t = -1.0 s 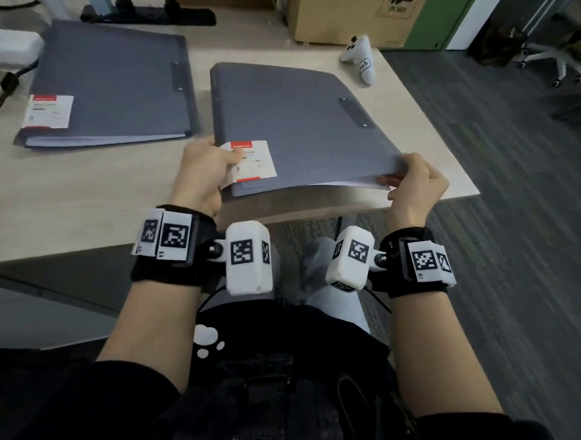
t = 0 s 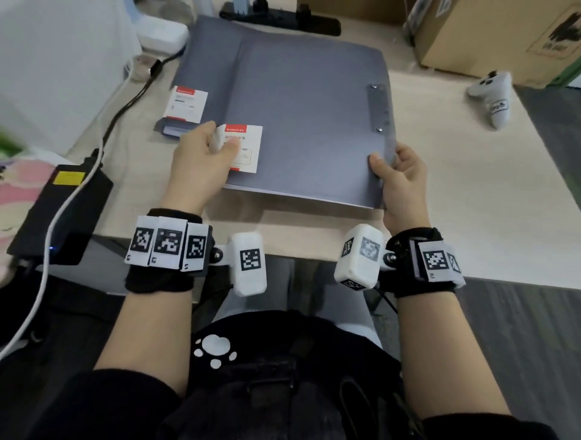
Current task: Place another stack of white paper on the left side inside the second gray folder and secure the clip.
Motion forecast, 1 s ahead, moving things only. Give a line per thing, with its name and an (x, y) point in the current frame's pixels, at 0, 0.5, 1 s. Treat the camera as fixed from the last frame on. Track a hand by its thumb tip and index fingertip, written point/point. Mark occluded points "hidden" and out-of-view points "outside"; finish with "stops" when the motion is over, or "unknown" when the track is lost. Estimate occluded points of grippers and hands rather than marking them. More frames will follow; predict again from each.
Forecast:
gray folder with red and white label: (307, 118) (254, 81) (241, 78)
left hand: (238, 138)/(234, 143) (192, 97)/(183, 85) (186, 91)/(179, 76)
right hand: (370, 160)/(376, 145) (312, 113)/(318, 108) (295, 104)/(299, 115)

